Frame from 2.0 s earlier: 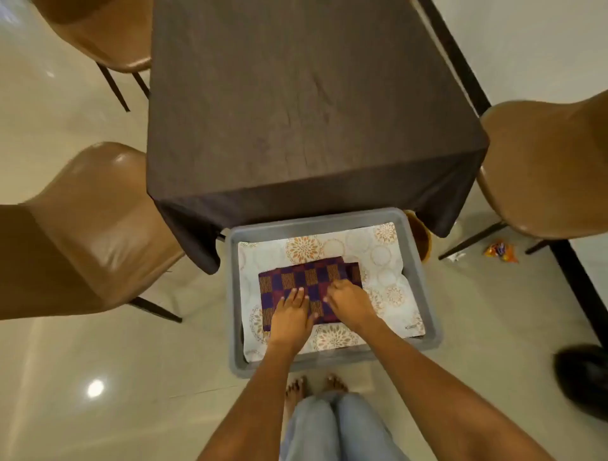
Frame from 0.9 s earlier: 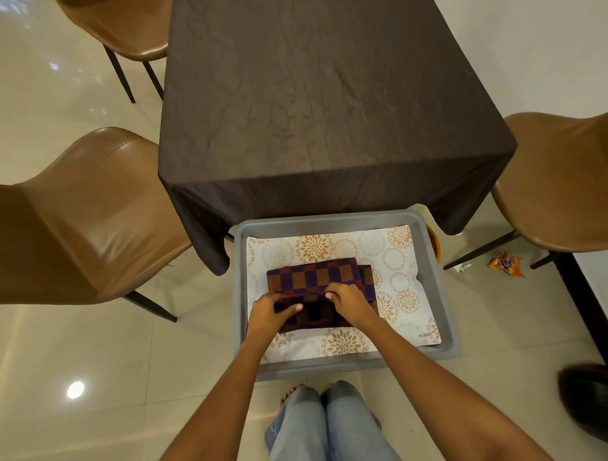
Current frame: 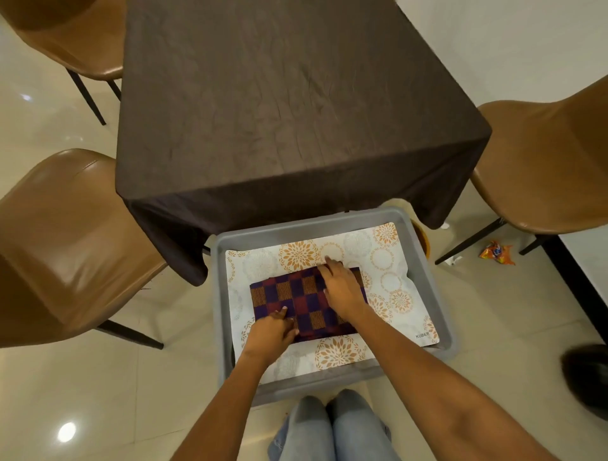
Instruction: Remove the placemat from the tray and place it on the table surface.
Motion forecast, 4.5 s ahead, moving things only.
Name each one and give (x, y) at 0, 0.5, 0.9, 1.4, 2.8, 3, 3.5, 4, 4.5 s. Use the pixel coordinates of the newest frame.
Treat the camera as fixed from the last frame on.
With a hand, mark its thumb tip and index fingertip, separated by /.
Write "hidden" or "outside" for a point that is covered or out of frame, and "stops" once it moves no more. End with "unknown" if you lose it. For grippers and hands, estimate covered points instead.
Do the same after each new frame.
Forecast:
purple and orange checkered placemat: (304, 302) (299, 302) (280, 286) (112, 122) outside outside outside outside outside
left hand: (300, 327)/(295, 323) (281, 320)/(282, 315) (234, 289)/(241, 261) outside/(10, 76) outside outside outside outside outside
right hand: (328, 288)/(320, 264) (326, 283)/(319, 277) (303, 254)/(286, 255) (165, 66)/(149, 53) outside outside outside outside (328, 26)/(326, 15)

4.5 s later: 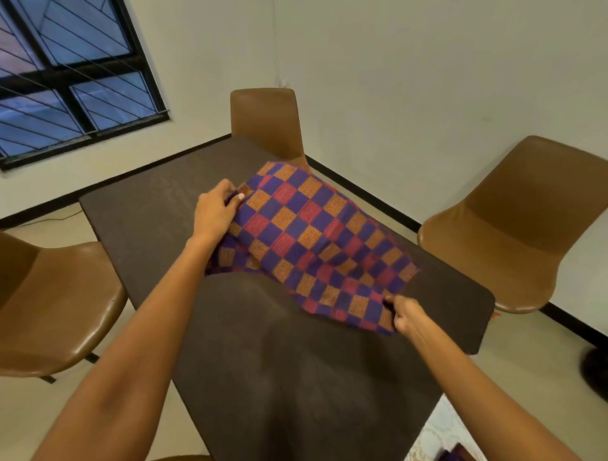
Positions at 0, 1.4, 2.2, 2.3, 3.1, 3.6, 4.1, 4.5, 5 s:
purple and orange checkered placemat: (309, 242) (297, 334) (285, 346) stops
left hand: (240, 195)/(235, 196) (239, 348)/(223, 322) (229, 365)/(209, 340) (232, 364)/(223, 335) (278, 367)/(250, 331) (285, 383)/(243, 330) (258, 337)/(220, 294) (256, 341)/(217, 296) (257, 344)/(221, 297)
right hand: (383, 305)/(378, 298) (345, 411)/(353, 410) (343, 421)/(350, 425) (342, 418)/(352, 428) (300, 405)/(310, 373) (290, 342)/(296, 313) (235, 307)/(230, 291) (254, 293)/(269, 271) (304, 370)/(322, 335)

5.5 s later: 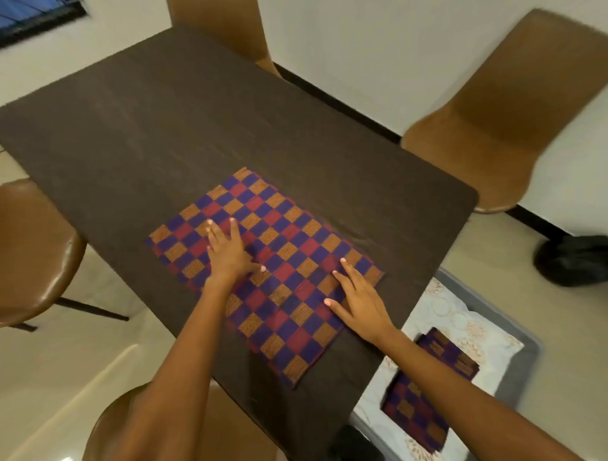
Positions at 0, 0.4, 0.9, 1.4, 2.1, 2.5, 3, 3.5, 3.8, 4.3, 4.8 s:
purple and orange checkered placemat: (423, 394) (423, 394) (423, 394) (454, 381) (470, 254) (357, 217) (337, 180) (350, 189) (344, 195) (340, 200) (337, 205)
left hand: (266, 266)/(230, 219) (441, 380)/(446, 354) (402, 400)/(394, 386) (434, 409)/(436, 411) (421, 260)/(425, 264) (329, 190)/(338, 186) (327, 172)/(345, 172) (340, 166)/(346, 165) (338, 167)/(336, 162) (338, 172)/(336, 167) (310, 175)/(290, 151)
right hand: (325, 298)/(334, 271) (448, 372)/(445, 360) (417, 421)/(416, 403) (426, 381)/(429, 396) (474, 259)/(467, 251) (383, 197)/(386, 187) (328, 169)/(336, 170) (357, 163)/(342, 172) (348, 167)/(333, 169) (347, 168)/(333, 180) (353, 163)/(343, 152)

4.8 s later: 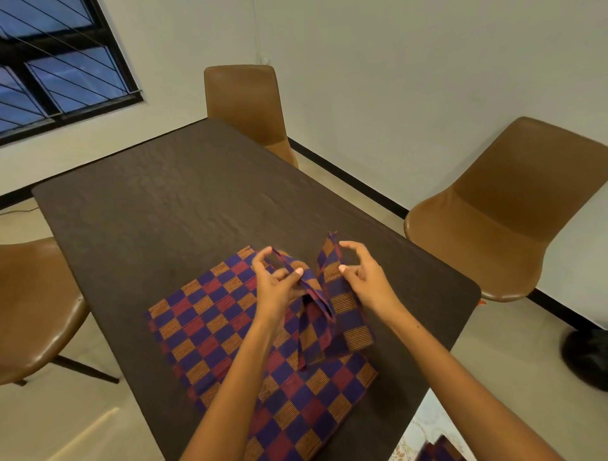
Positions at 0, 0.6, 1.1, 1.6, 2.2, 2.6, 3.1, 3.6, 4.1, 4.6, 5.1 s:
purple and orange checkered placemat: (325, 304) (319, 262) (310, 274) (321, 284) (347, 260) (356, 204) (345, 258) (345, 259) (348, 262) (355, 266) (355, 264)
left hand: (301, 273)/(284, 250) (250, 254)/(255, 238) (277, 247)/(284, 246) (317, 255)/(320, 253) (307, 235)/(321, 244) (283, 204)/(288, 187) (300, 266)/(291, 257) (331, 293)/(326, 263) (334, 298)/(327, 262) (346, 308)/(339, 269) (353, 291)/(345, 267)
right hand: (342, 265)/(333, 255) (379, 256)/(378, 245) (346, 259)/(352, 249) (305, 266)/(311, 269) (385, 229)/(380, 226) (415, 232)/(408, 229) (382, 313)/(388, 306) (417, 273)/(434, 262) (414, 294)/(429, 285) (419, 311)/(432, 300) (385, 298)/(389, 278)

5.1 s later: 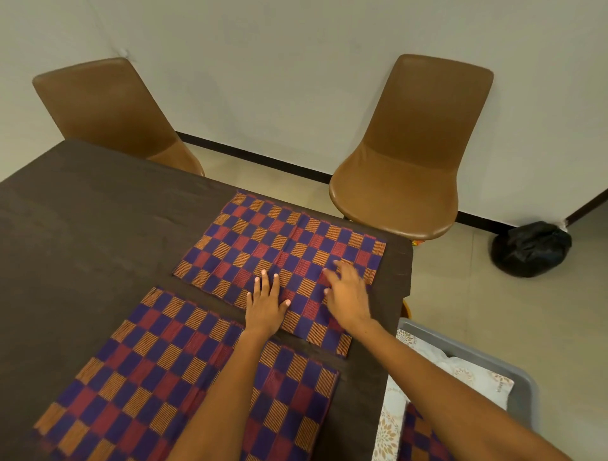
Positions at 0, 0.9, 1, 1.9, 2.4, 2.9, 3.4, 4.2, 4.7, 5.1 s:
purple and orange checkered placemat: (423, 439) (423, 439) (423, 439) (423, 439) (423, 439) (423, 439) outside hidden hidden hidden
left hand: (288, 296)/(273, 271) (293, 302)/(265, 271) (292, 300)/(265, 271) (310, 315)/(292, 292) outside/(421, 460) outside outside unknown
right hand: (322, 291)/(319, 268) (266, 274)/(267, 249) (273, 261)/(278, 234) (367, 319)/(374, 300) outside outside outside unknown

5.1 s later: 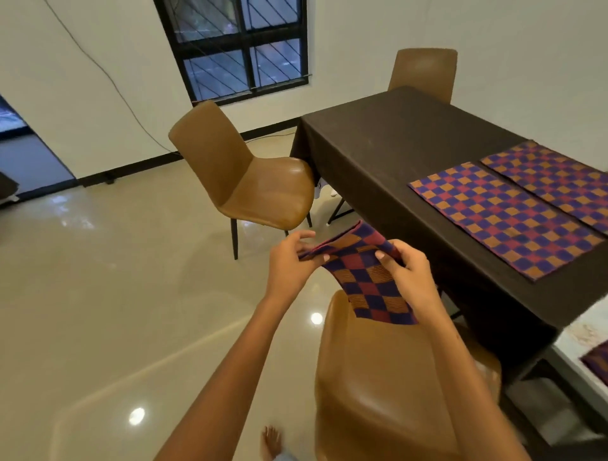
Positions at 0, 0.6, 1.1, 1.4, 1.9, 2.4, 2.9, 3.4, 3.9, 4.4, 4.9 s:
purple and orange checkered placemat: (366, 271) (329, 192) (353, 155) (378, 121) (400, 110) (414, 100) (422, 94) (429, 84) (423, 89) (449, 46) (403, 125)
left hand: (328, 254)/(317, 237) (311, 160)/(308, 176) (346, 124)/(335, 133) (381, 102)/(383, 104) (410, 83)/(411, 91) (420, 78)/(421, 79) (423, 78)/(427, 72) (430, 65)/(433, 66) (430, 61)/(433, 62) (426, 39)/(433, 38) (370, 120)/(372, 120)
right hand: (380, 252)/(374, 247) (343, 183)/(343, 187) (367, 141)/(380, 143) (382, 94)/(381, 105) (402, 87)/(406, 87) (426, 87)/(424, 86) (432, 83)/(433, 83) (445, 61)/(445, 64) (441, 66)/(442, 62) (463, 35)/(466, 42) (396, 159)/(399, 150)

